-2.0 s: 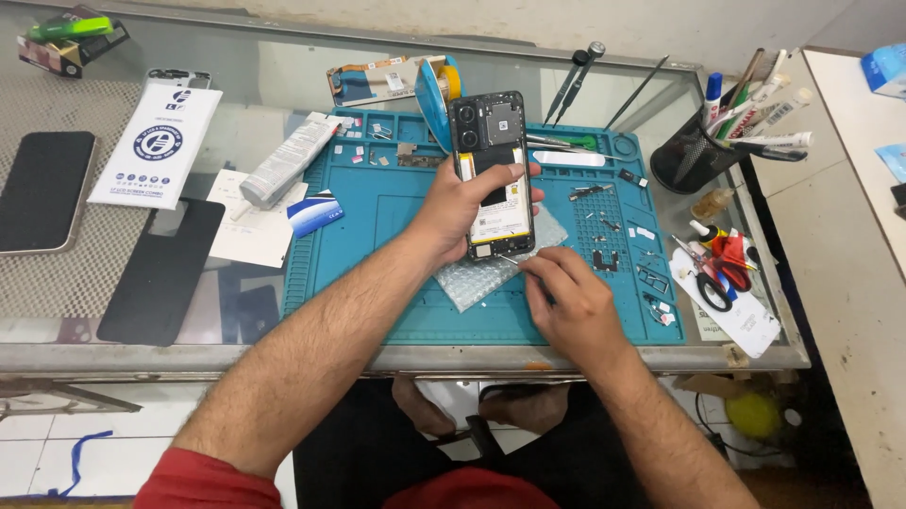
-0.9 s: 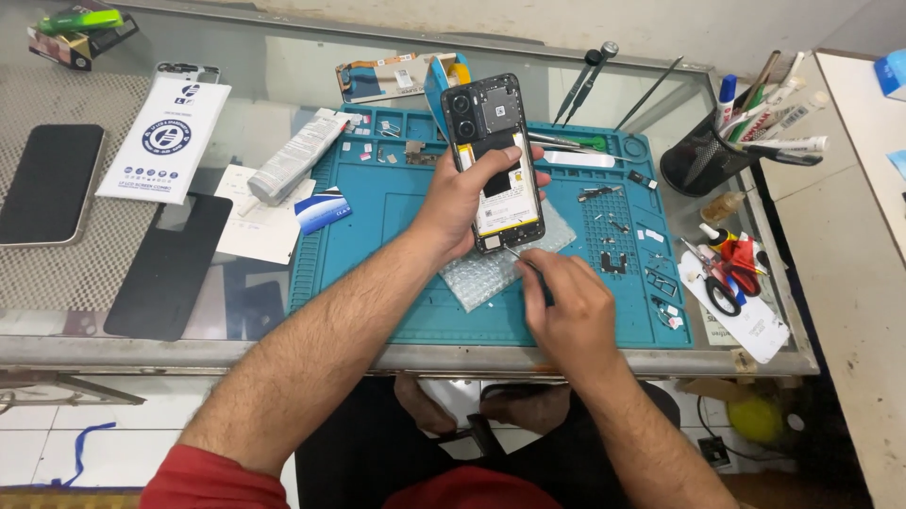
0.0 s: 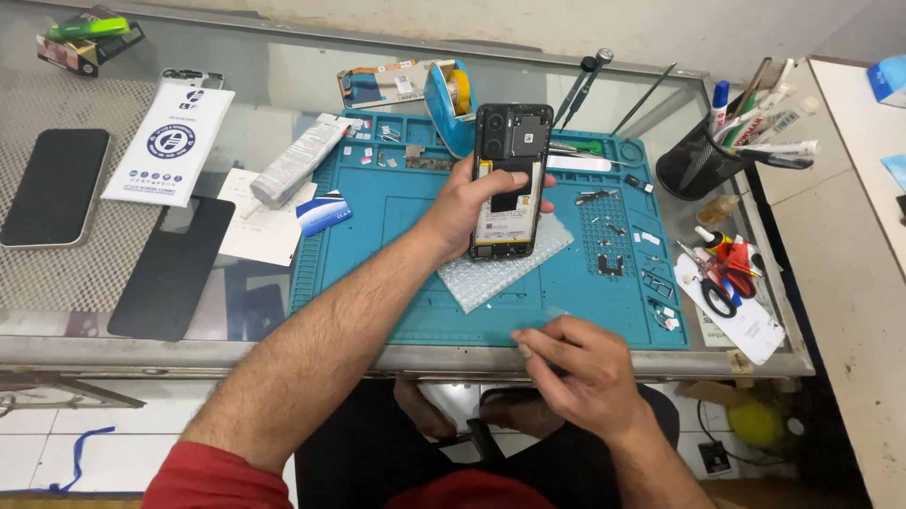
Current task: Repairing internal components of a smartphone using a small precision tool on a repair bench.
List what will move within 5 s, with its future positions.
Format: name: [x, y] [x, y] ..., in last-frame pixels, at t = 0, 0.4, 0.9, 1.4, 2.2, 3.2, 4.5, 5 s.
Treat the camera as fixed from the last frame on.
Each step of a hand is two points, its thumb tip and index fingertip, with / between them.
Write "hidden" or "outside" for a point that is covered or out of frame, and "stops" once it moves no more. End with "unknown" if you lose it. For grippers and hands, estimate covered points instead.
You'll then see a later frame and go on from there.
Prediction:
small metal blade tool: [518, 339] [516, 302] [513, 262] [505, 263] [507, 264] [500, 266] [486, 263] [493, 260]
left hand: [524, 177]/[538, 162] [526, 177]/[538, 164] [473, 133]/[545, 154] [485, 133]/[537, 141] [477, 133]/[534, 148] [481, 131]/[523, 139] [479, 132]/[525, 141] [455, 120]/[525, 133]
right hand: [523, 343]/[514, 337] [533, 363]/[531, 345] [533, 269]/[521, 263] [527, 271]/[516, 264] [520, 276]/[516, 265] [526, 274]/[513, 266] [524, 275]/[502, 265] [510, 274]/[501, 264]

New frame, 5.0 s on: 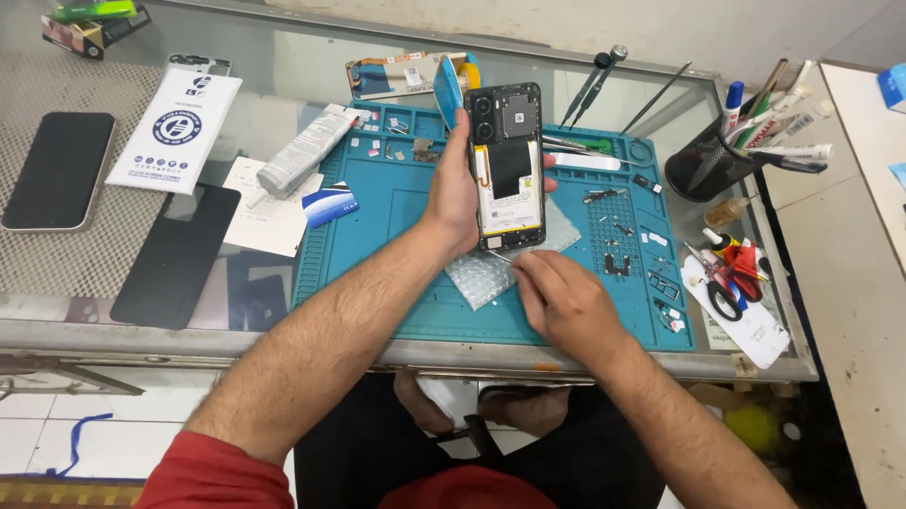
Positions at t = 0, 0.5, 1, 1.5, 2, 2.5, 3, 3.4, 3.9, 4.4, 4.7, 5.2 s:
left hand: [467, 114]/[537, 129] [464, 113]/[536, 125] [463, 109]/[527, 117] [491, 130]/[539, 137] [476, 128]/[540, 145] [459, 115]/[532, 131] stops
right hand: [516, 272]/[508, 262] [525, 263]/[519, 259] [528, 261]/[518, 255] [532, 265]/[516, 257] [527, 269]/[508, 259] [523, 268]/[508, 257] [528, 265]/[517, 256] [523, 264]/[516, 254] [530, 264]/[518, 257] stops

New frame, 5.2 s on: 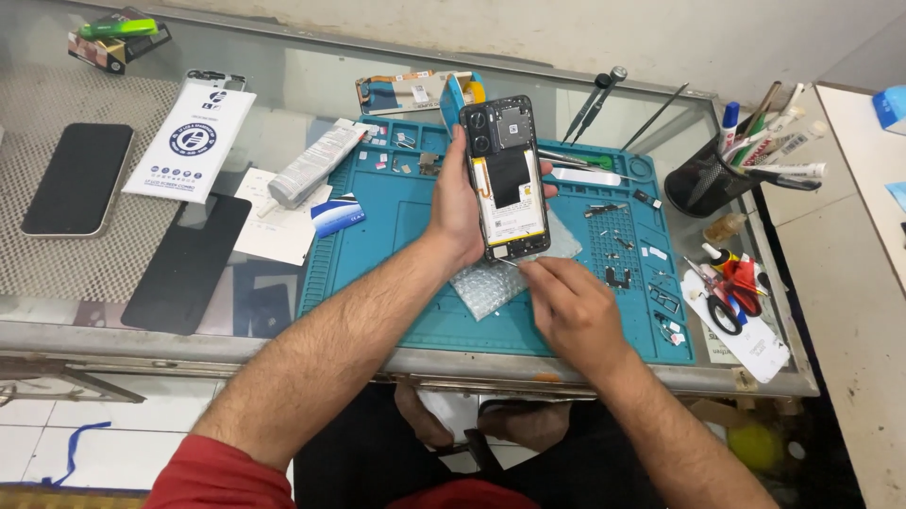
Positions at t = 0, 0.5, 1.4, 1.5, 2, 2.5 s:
small metal blade tool: [510, 263] [505, 261] [498, 262] [492, 272] [521, 269] [579, 378]
right hand: [533, 272]/[520, 268] [519, 270]/[514, 263] [510, 271]/[507, 268] [502, 277]/[502, 270] [523, 273]/[516, 270] [557, 358]/[551, 356]

